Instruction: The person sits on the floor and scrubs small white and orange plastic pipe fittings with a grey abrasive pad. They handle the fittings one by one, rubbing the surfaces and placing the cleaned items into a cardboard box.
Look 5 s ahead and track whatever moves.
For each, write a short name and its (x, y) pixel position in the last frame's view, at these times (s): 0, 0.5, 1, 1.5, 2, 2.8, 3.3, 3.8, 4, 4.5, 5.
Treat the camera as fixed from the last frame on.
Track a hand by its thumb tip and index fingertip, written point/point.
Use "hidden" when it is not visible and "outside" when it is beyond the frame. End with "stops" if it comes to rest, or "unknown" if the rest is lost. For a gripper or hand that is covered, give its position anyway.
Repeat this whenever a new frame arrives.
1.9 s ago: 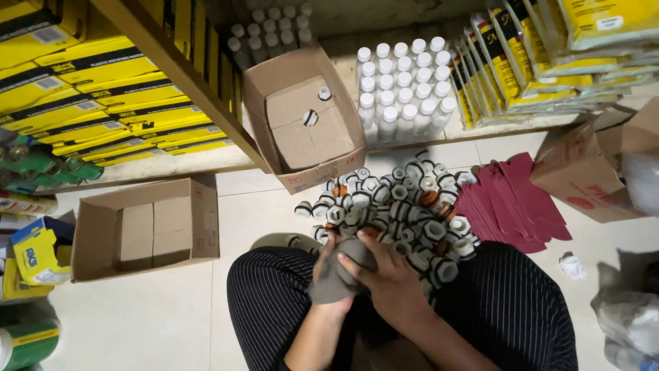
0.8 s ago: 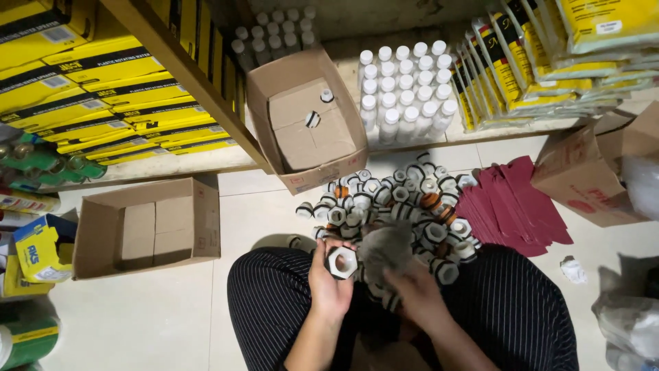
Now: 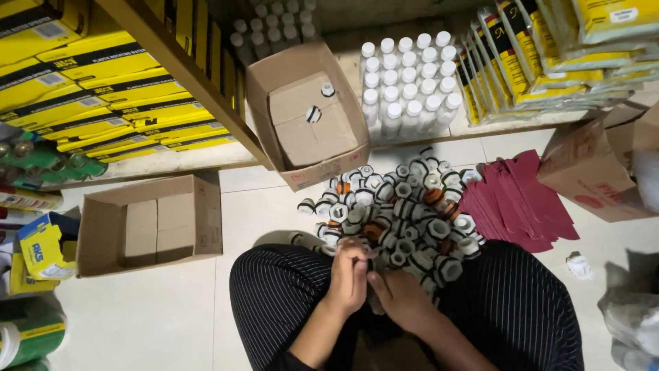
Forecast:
grey abrasive pad: (375, 289) (410, 242) (414, 233) (377, 239) (374, 229) (383, 243) (394, 233) (377, 241) (381, 245) (381, 240) (387, 239)
white pipe fitting with black ring: (362, 264) (351, 198) (327, 120) stops
orange pipe fitting: hidden (349, 260) (352, 247) (355, 237) (358, 246) (371, 250) (364, 248) (361, 255) (357, 249) (366, 249) (367, 249)
left hand: (358, 263)/(363, 258) (345, 178)/(349, 174) (351, 246)/(346, 242) (349, 229)/(355, 219) (356, 244)/(359, 228) (369, 249)/(375, 243) (348, 239)/(362, 232) (348, 243)/(360, 240) (338, 239)/(358, 240) (367, 255)/(364, 244) (370, 256)/(363, 243)
right hand: (370, 275)/(378, 296) (418, 219)/(410, 234) (428, 222)/(420, 232) (379, 248)/(382, 234) (368, 237)/(372, 258) (380, 233)/(382, 263) (386, 227)/(393, 240) (372, 241)/(379, 267) (381, 234)/(376, 250) (377, 237)/(384, 266) (377, 243)/(386, 265)

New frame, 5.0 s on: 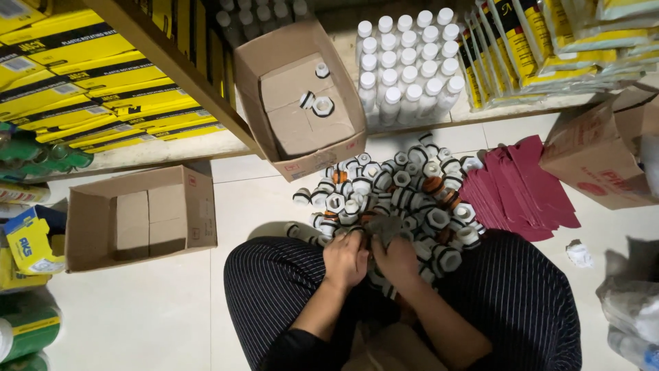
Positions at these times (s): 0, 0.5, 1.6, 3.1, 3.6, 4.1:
grey abrasive pad: (384, 231) (373, 231) (363, 218) (356, 249) (358, 242) (359, 235)
orange pipe fitting: (364, 241) (354, 242) (330, 227) (345, 245) (348, 241) (350, 236)
left hand: (366, 249)/(360, 236) (329, 232)/(354, 228) (310, 216)/(332, 219) (347, 220)/(352, 226) (349, 219)/(361, 232) (336, 219)/(350, 215)
right hand: (374, 235)/(383, 258) (367, 235)/(374, 263) (377, 227)/(373, 230) (358, 255)/(358, 235) (357, 249)/(366, 240) (354, 239)/(357, 220)

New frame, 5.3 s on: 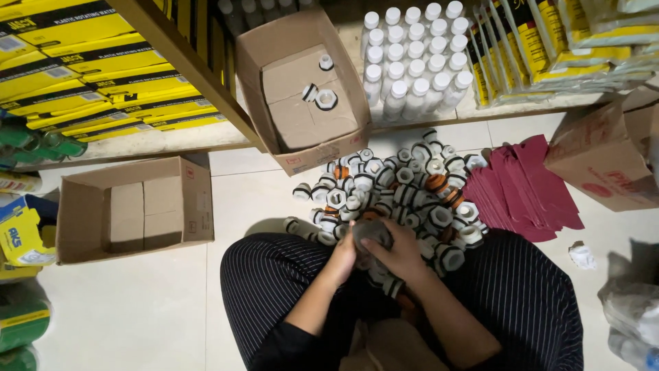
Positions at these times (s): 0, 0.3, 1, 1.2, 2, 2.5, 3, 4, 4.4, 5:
grey abrasive pad: (371, 236) (381, 227) (378, 230) (390, 220) (378, 231) (375, 235) (385, 231) (372, 239) (376, 212) (362, 214)
orange pipe fitting: (360, 243) (363, 238) (366, 238) (369, 234) (359, 245) (352, 244) (363, 240) (365, 260) (362, 223) (360, 227)
left hand: (354, 221)/(367, 228) (357, 216)/(366, 232) (358, 224)/(366, 230) (361, 220)/(366, 235) (346, 224)/(364, 229) (336, 219)/(356, 222) (342, 217)/(370, 220) (352, 225)/(365, 229) (348, 223)/(359, 223) (355, 224)/(359, 228)
right hand: (368, 238)/(370, 223) (374, 229)/(375, 218) (371, 232)/(377, 221) (385, 221)/(387, 209) (373, 234)/(373, 224) (363, 231)/(373, 220) (375, 222)/(381, 214) (364, 238)/(370, 236) (385, 220)/(385, 198) (364, 236)/(370, 206)

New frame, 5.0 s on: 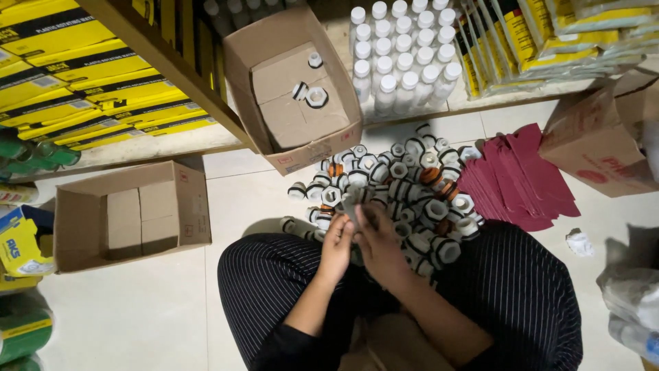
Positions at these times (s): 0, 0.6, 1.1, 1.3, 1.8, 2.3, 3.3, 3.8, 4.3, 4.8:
grey abrasive pad: (355, 210) (364, 218) (375, 233) (383, 252) (378, 223) (375, 234) (371, 229) (385, 227) (385, 229) (377, 219)
orange pipe fitting: (354, 224) (355, 222) (364, 226) (367, 227) (357, 222) (363, 225) (357, 218) (302, 73) (296, 69) (296, 69)
white pipe fitting with black ring: (332, 196) (332, 196) (332, 196) (332, 196) (332, 196) (332, 196) (332, 196) (332, 196) (332, 196) (354, 208)
left hand: (349, 221)/(354, 225) (360, 228)/(361, 233) (371, 238)/(365, 238) (376, 245)/(367, 243) (347, 225)/(352, 220) (369, 232)/(368, 230) (348, 226)/(359, 218) (326, 131)/(308, 112) (342, 210)/(335, 197) (353, 211)/(352, 213)
right hand: (358, 232)/(363, 202) (369, 223)/(372, 203) (383, 217)/(379, 228) (379, 208)/(377, 213) (379, 214)/(381, 200) (373, 237)/(380, 220) (371, 226)/(366, 211) (391, 202)/(394, 202) (393, 198)/(394, 200) (384, 202)/(393, 195)

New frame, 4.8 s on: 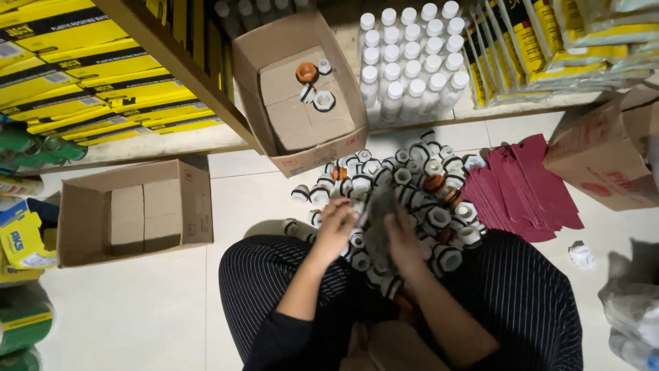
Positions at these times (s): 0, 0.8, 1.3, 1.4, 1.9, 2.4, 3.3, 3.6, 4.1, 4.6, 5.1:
grey abrasive pad: (379, 225) (387, 256) (374, 241) (372, 244) (374, 244) (371, 237) (376, 235) (371, 239) (373, 235) (378, 237) (378, 236)
white pipe fitting with black ring: (356, 213) (371, 230) (363, 228) (364, 231) (363, 238) (363, 241) (366, 238) stops
left hand: (355, 216)/(354, 218) (379, 236)/(373, 239) (351, 224)/(358, 233) (354, 226)/(361, 235) (347, 220)/(361, 229) (350, 221)/(363, 229) (353, 220)/(364, 233) (361, 224)/(368, 237) (358, 225)/(366, 238) (353, 223)/(365, 234) (354, 224)/(361, 239)
right hand: (386, 208)/(395, 202) (385, 206)/(389, 213) (389, 219)/(394, 220) (376, 219)/(382, 218) (377, 213)/(382, 223) (371, 216)/(371, 220) (380, 211)/(378, 217) (371, 211)/(378, 215) (376, 208)/(379, 218) (381, 205)/(386, 215) (382, 208)/(382, 212)

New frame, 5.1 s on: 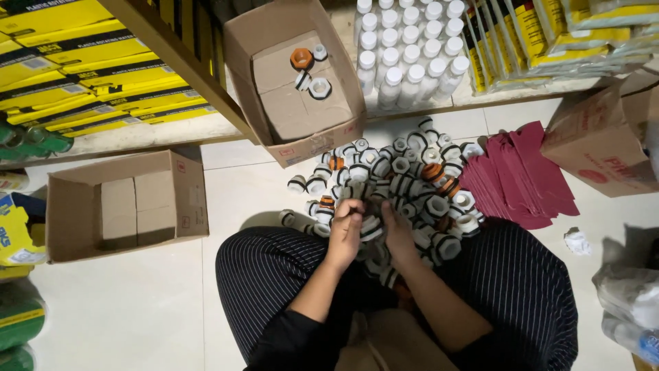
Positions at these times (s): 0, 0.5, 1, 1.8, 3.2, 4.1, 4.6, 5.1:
grey abrasive pad: (379, 225) (376, 223) (381, 219) (370, 230) (363, 226) (373, 228) (375, 218) (367, 221)
white pipe fitting with black ring: (370, 227) (366, 228) (358, 219) (354, 224) (352, 223) (350, 229) (360, 218) (357, 216)
left hand: (355, 213)/(362, 228) (357, 213)/(362, 228) (340, 203)/(353, 215) (342, 208)/(351, 221) (338, 207)/(351, 213) (333, 197)/(351, 221) (355, 203)/(360, 197) (347, 198)/(354, 205)
right hand: (383, 196)/(382, 200) (378, 204)/(372, 208) (393, 203)/(395, 205) (362, 226)/(359, 218) (362, 226)/(354, 218) (365, 232)/(365, 221) (367, 220)/(370, 209) (364, 225)/(370, 216)

